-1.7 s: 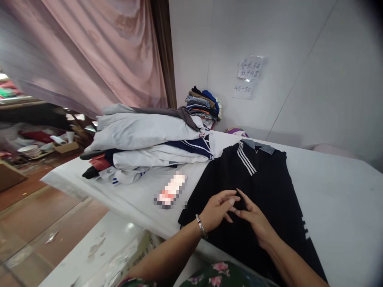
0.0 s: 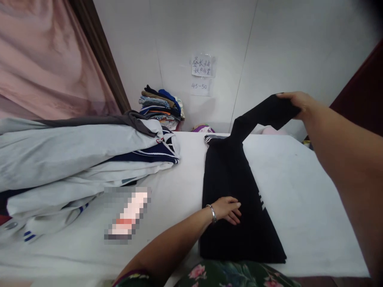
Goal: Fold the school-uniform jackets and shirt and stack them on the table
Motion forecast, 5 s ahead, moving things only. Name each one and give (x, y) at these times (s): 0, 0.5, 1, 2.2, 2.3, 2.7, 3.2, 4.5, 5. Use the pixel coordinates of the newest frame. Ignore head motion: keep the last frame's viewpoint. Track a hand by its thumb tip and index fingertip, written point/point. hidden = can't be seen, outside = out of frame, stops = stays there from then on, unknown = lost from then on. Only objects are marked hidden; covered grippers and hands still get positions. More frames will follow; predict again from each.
black jacket with white stripes and grey collar: (235, 199) (236, 200) (233, 197) (228, 179) (228, 179) (228, 180) (230, 192) (201, 194) (203, 191)
left hand: (243, 205)/(240, 202) (211, 168)/(217, 173) (207, 157)/(212, 158) (215, 137)/(214, 137) (213, 138)/(212, 138) (212, 145)/(209, 143) (217, 170)/(212, 167) (177, 203)/(181, 192) (171, 209)/(179, 197)
right hand: (279, 99)/(275, 105) (249, 174)/(250, 177) (219, 225)/(216, 222) (220, 201)/(216, 194) (220, 201)/(217, 193) (220, 213)/(214, 194) (222, 213)/(216, 196) (245, 212)/(237, 192) (235, 149)/(236, 150)

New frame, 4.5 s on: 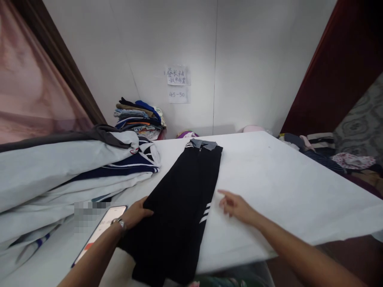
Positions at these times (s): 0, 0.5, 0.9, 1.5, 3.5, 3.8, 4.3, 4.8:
black jacket with white stripes and grey collar: (181, 199) (185, 196) (190, 200) (208, 202) (195, 195) (195, 196) (198, 195) (199, 192)
left hand: (154, 212)/(159, 201) (149, 221)/(159, 207) unknown
right hand: (223, 208)/(216, 191) (214, 150)/(216, 151) (240, 162)/(241, 159) (305, 190)/(303, 184) unknown

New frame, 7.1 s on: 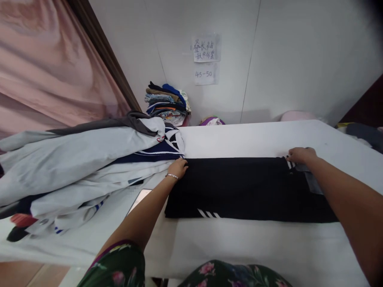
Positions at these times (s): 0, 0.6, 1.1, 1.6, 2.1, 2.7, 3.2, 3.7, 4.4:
black jacket with white stripes and grey collar: (248, 189) (253, 187) (256, 191) (255, 191) (254, 191) (242, 189) (232, 182) (230, 183) (227, 183)
left hand: (187, 166)/(188, 164) (205, 187)/(205, 177) (179, 198)/(179, 199) (185, 199)/(187, 191) (183, 196)/(184, 197) (184, 191)/(183, 182) (189, 191)/(187, 180) (188, 190)/(186, 182) (188, 189)/(188, 178)
right hand: (285, 156)/(290, 158) (278, 162)/(275, 158) (251, 192)/(244, 184) (240, 192)/(230, 187) (245, 192)/(235, 186) (240, 196)/(233, 189) (286, 164)/(293, 160) (290, 166)/(290, 161) (334, 181)/(337, 182)

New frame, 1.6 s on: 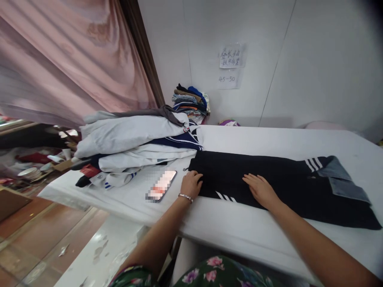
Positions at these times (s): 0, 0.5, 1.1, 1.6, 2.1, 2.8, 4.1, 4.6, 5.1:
black jacket with white stripes and grey collar: (266, 183) (266, 183) (254, 179) (244, 177) (242, 178) (239, 177) (238, 178) (239, 179) (261, 183)
left hand: (201, 181)/(203, 175) (199, 178)/(200, 180) (202, 173)/(201, 166) (204, 175)/(203, 167) (204, 174)/(202, 168) (205, 173)/(205, 165) (204, 176)/(201, 168) (204, 175)/(201, 168) (199, 171)/(198, 166)
right hand: (251, 183)/(242, 178) (257, 185)/(247, 179) (251, 185)/(245, 178) (302, 165)/(311, 163) (306, 167)/(307, 164) (356, 187)/(359, 190) (329, 164)/(338, 164) (305, 167)/(302, 161) (302, 169)/(304, 166)

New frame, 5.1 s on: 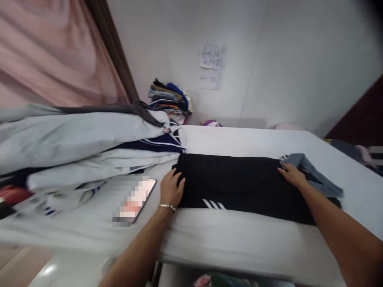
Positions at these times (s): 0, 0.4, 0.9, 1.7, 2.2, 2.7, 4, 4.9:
black jacket with white stripes and grey collar: (247, 185) (245, 184) (247, 183) (232, 181) (229, 183) (227, 186) (251, 189) (250, 186)
left hand: (182, 179)/(181, 173) (173, 177)/(171, 172) (173, 178)/(173, 172) (181, 178)/(178, 171) (179, 178)/(177, 174) (179, 170)/(176, 166) (203, 172)/(196, 164) (179, 183)/(176, 185)
right hand: (279, 167)/(280, 164) (266, 173)/(263, 170) (256, 184)/(252, 175) (282, 160)/(276, 156) (292, 164)/(291, 163) (294, 164)/(291, 164) (277, 167)/(277, 161) (270, 185)/(267, 176)

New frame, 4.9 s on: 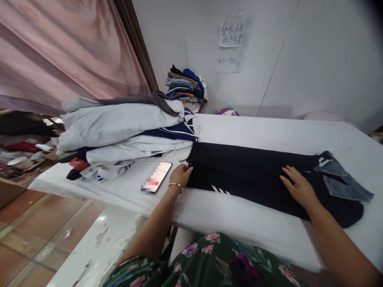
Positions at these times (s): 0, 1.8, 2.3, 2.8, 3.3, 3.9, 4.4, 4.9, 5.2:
black jacket with white stripes and grey collar: (260, 177) (229, 169) (228, 167) (229, 168) (226, 167) (229, 167) stops
right hand: (282, 179)/(280, 170) (352, 214)/(348, 201) (339, 185)/(332, 181) (343, 202)/(341, 183) (355, 207)/(342, 202) (349, 206)/(337, 197) (325, 195)/(325, 191) (323, 179)/(319, 181) (320, 183)/(316, 182)

